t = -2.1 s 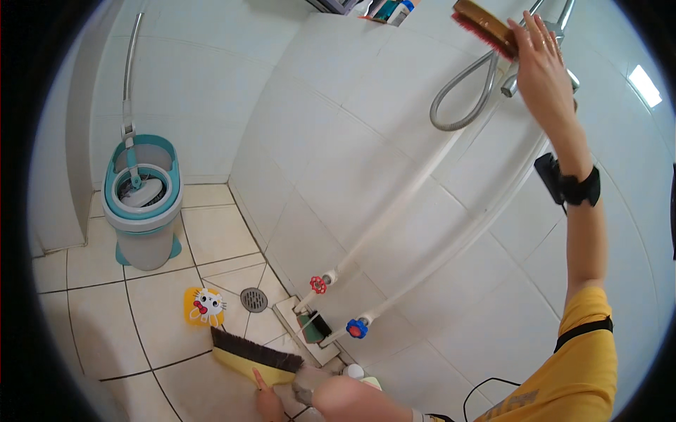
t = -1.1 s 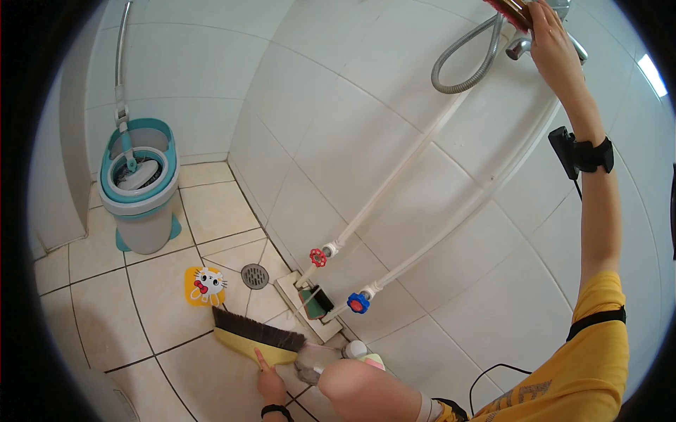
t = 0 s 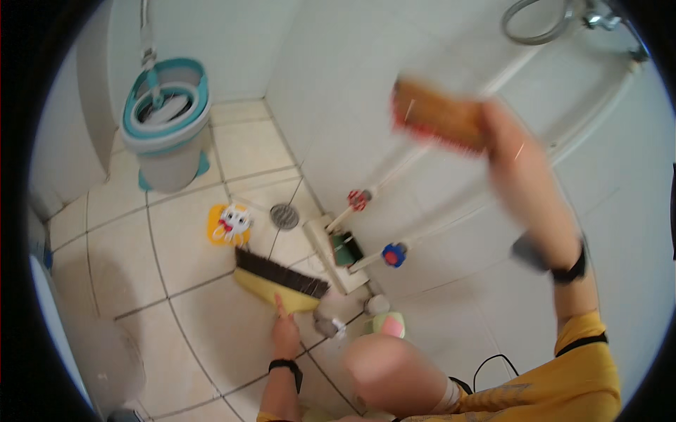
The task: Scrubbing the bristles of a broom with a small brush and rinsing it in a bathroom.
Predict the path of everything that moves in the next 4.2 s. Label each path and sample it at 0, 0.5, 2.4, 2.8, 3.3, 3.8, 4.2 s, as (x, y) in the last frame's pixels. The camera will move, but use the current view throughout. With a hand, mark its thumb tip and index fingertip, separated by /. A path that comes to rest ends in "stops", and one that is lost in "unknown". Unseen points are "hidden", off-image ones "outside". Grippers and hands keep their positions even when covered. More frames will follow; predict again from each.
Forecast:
yellow broom with dark bristles and metal handle: (278, 290) (295, 279) (278, 264) (274, 266) (265, 271) (274, 267) (277, 266)
wooden scrub brush with red bristles: (446, 116) (335, 301) (312, 248) (301, 242) (288, 256) (309, 264) (325, 258)
left hand: (292, 315)/(275, 293) (307, 307)/(288, 286) (292, 301)/(292, 278) (291, 305)/(292, 279) (290, 307)/(289, 282) (292, 300)/(291, 277) (292, 303)/(291, 277)
right hand: (489, 135)/(473, 114) (347, 315)/(343, 294) (311, 268)/(307, 252) (303, 255)/(300, 241) (297, 268)/(291, 251) (317, 280)/(312, 264) (327, 280)/(325, 262)

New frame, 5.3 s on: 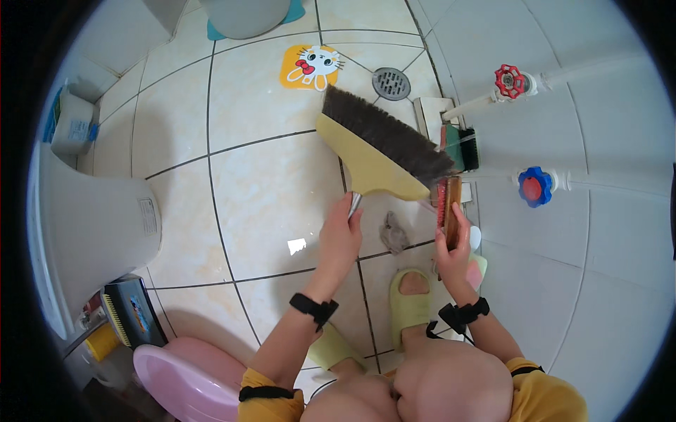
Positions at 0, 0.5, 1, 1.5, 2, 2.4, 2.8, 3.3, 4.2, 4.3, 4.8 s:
yellow broom with dark bristles and metal handle: (375, 165) outside (346, 109) (347, 178) (392, 193) (383, 201) (375, 213) (377, 208) (384, 181) (379, 179) (381, 175)
wooden scrub brush with red bristles: (450, 209) (459, 207) (431, 181) (443, 151) (431, 171) (392, 157) (389, 157) (410, 134) (401, 144) (393, 144) (416, 148)
left hand: (358, 208)/(350, 193) (358, 12)/(343, 8) outside (304, 221)/(309, 197) (367, 217)/(367, 197) (366, 226)/(362, 207) (352, 239)/(350, 220) (353, 235)/(350, 217) (360, 202)/(357, 190) (359, 196)/(355, 188) (361, 196)/(354, 188)
right hand: (441, 232)/(456, 205) (444, 229)/(464, 203) (423, 188)/(428, 166) (438, 152)/(440, 136) (428, 192)/(438, 169) (403, 172)/(408, 150) (392, 175)/(396, 154) (403, 160)/(406, 140) (397, 182)/(397, 159) (397, 184)/(399, 160) (409, 168)/(414, 148)

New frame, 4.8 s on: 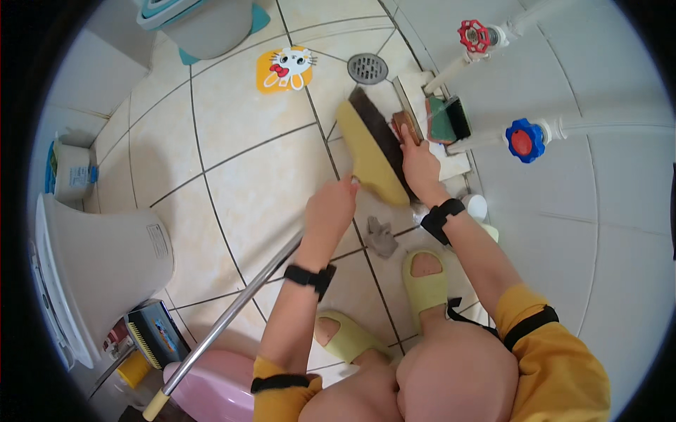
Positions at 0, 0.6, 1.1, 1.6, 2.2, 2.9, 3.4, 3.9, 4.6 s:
yellow broom with dark bristles and metal handle: (372, 160) (356, 176) (301, 123) (332, 141) (362, 136) (362, 148) (358, 163) (377, 169) (379, 172)
wooden scrub brush with red bristles: (405, 128) (391, 121) (426, 186) (368, 190) (407, 205) (400, 128) (406, 125) (394, 136) (368, 107)
left hand: (355, 185)/(348, 178) (337, 204)/(331, 193) (274, 184)/(270, 162) (297, 190)/(306, 164) (328, 191)/(334, 165) (337, 185)/(336, 167) (327, 196)/(330, 176) (342, 189)/(350, 172) (344, 195)/(352, 178)
right hand: (401, 148)/(402, 128) (394, 145)/(391, 121) (437, 168)/(417, 168) (391, 212)/(386, 191) (425, 226)/(416, 192) (407, 143)/(405, 126) (412, 140)/(413, 122) (403, 155)/(399, 134) (374, 123)/(370, 106)

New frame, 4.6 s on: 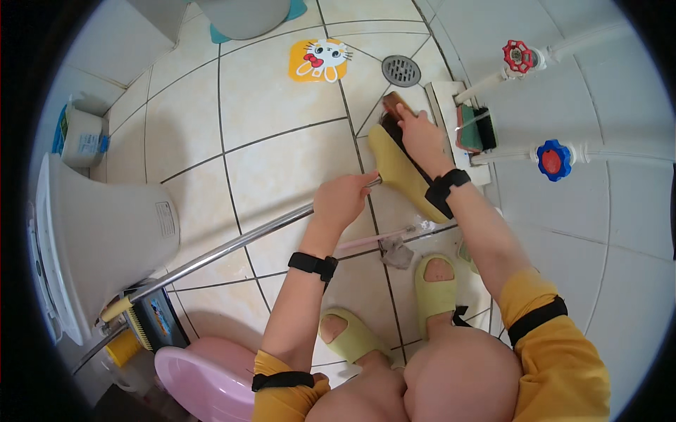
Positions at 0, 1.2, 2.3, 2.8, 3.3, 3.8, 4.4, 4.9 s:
yellow broom with dark bristles and metal handle: (401, 173) (380, 174) (343, 174) (336, 176) (351, 145) (401, 134) (371, 140) (393, 134)
wooden scrub brush with red bristles: (396, 109) (409, 164) (433, 157) (441, 174) (387, 235) stops
left hand: (365, 192)/(374, 176) (349, 201)/(352, 184) (307, 213)/(308, 193) (305, 217)/(303, 196) (319, 197)/(314, 173) (374, 186)/(369, 163) (341, 199)/(332, 174) (359, 186)/(353, 161)
right hand: (400, 125)/(398, 108) (416, 183)/(413, 160) (427, 183)/(428, 159) (437, 165)/(445, 147) (426, 203)/(425, 190) (466, 110)/(457, 109) (461, 96)/(434, 97) (468, 100)/(459, 97)

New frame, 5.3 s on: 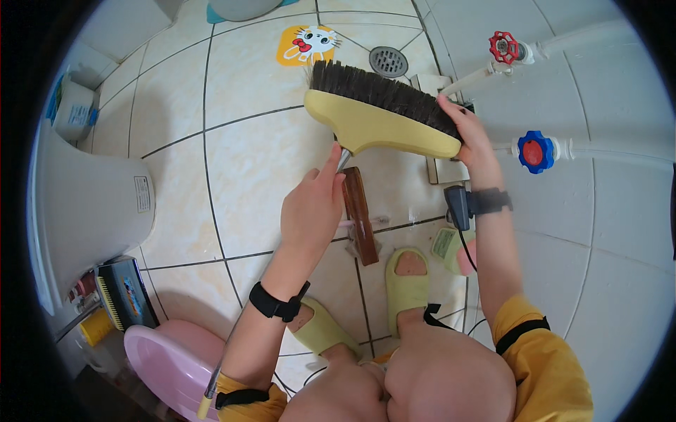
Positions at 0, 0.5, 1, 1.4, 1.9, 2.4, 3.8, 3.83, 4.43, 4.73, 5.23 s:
yellow broom with dark bristles and metal handle: (377, 124) (373, 87) (373, 109) (402, 126) (356, 103) (351, 103) (346, 93) (343, 91) (359, 63) outside hidden
wooden scrub brush with red bristles: (360, 214) (360, 214) (360, 214) (360, 214) (360, 214) (421, 190) (436, 118) (438, 115) hidden hidden hidden
left hand: (338, 177)/(336, 149) (319, 132)/(322, 102) (331, 161)/(329, 132) (363, 170)/(361, 146) (329, 158)/(323, 135) (323, 153)/(316, 134) (310, 140)/(308, 126) (307, 140)/(306, 125) (246, 346)/(232, 231) unknown
right hand: (440, 98)/(431, 106) (428, 93)/(421, 105) (466, 106)/(453, 101) (483, 123)/(477, 117) (383, 197)/(400, 181) (412, 217)/(426, 187) (427, 149)/(429, 136) (428, 149)/(431, 134) (590, 46)/(562, 34) unknown

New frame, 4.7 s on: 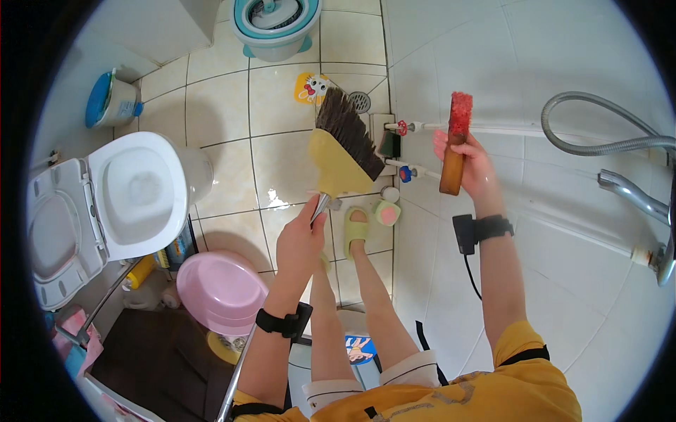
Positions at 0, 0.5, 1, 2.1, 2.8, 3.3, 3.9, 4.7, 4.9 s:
yellow broom with dark bristles and metal handle: (337, 167) (403, 166) (420, 158) (457, 173) (446, 131) (462, 142) (465, 167) (443, 165) (453, 171)
wooden scrub brush with red bristles: (456, 142) (538, 212) (538, 195) (564, 245) (558, 233) (559, 234) (562, 246) (491, 249) (479, 238)
left hand: (323, 215)/(317, 199) (386, 209)/(374, 197) (404, 191)/(386, 208) (426, 193)/(400, 221) (424, 169)/(402, 188) (435, 179)/(426, 169) (426, 202)/(430, 183) (354, 200)/(350, 183) (323, 177)/(305, 158)
right hand: (457, 146)/(448, 126) (488, 204)/(473, 176) (474, 201)/(483, 183) (504, 225)/(517, 220) (484, 225)/(501, 213) (487, 230)/(503, 219) (490, 224)/(501, 215) (442, 209)/(440, 213) (438, 204)/(434, 211)

